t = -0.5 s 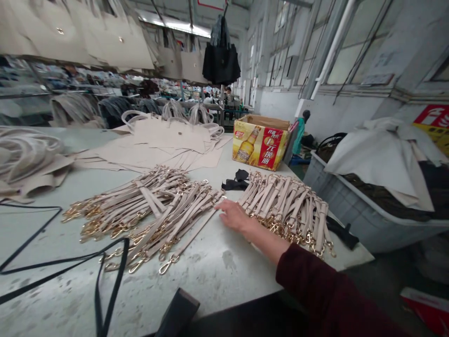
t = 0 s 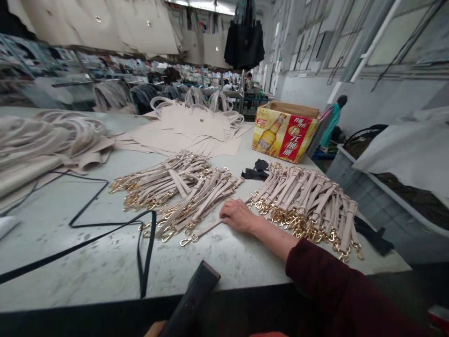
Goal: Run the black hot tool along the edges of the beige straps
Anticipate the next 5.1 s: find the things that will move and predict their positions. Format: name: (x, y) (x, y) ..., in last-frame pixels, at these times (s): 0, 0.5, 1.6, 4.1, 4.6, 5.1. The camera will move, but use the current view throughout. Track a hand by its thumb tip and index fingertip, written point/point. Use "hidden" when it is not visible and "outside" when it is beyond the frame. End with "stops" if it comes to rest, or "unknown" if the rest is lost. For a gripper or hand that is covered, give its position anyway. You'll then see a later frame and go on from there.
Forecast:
black corded hot tool: hidden (145, 327) hidden hidden (193, 279) (159, 315)
beige strap with gold clasps: (215, 225) (220, 250) (224, 247) stops
right hand: (222, 221)/(222, 221) (220, 252)/(218, 253) (218, 253)/(217, 253) (226, 254)/(228, 257) (224, 253)/(225, 255) (224, 253)/(222, 254)

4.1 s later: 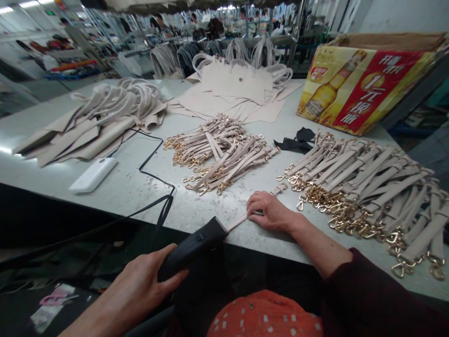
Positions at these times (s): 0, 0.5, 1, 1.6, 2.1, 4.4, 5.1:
black corded hot tool: hidden (218, 229) (192, 245) (208, 241) (221, 226) (193, 251) (206, 228)
beige strap with gold clasps: (250, 213) (251, 215) (249, 214) (253, 212) (252, 212) (270, 209) (266, 211)
right hand: (250, 217)/(251, 221) (248, 215)/(249, 218) (249, 216)/(247, 216) (249, 215)/(247, 217) (249, 216)/(248, 219) (277, 206)/(288, 212) (248, 210)/(243, 208)

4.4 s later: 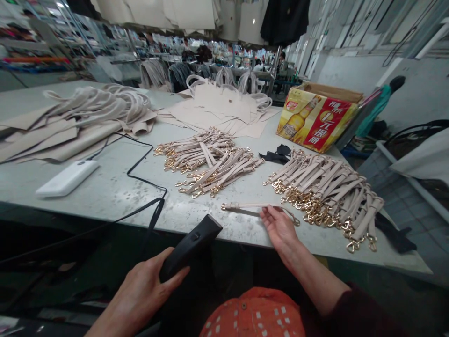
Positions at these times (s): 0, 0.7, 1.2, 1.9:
black corded hot tool: (191, 246) (201, 227) (201, 224) (205, 221)
left hand: (189, 267)/(182, 269) (195, 242)/(191, 241) (191, 237)/(188, 239) (190, 233)/(189, 232)
right hand: (264, 204)/(273, 209) (239, 210)/(235, 208) (240, 216)/(234, 216) (238, 216)/(233, 216)

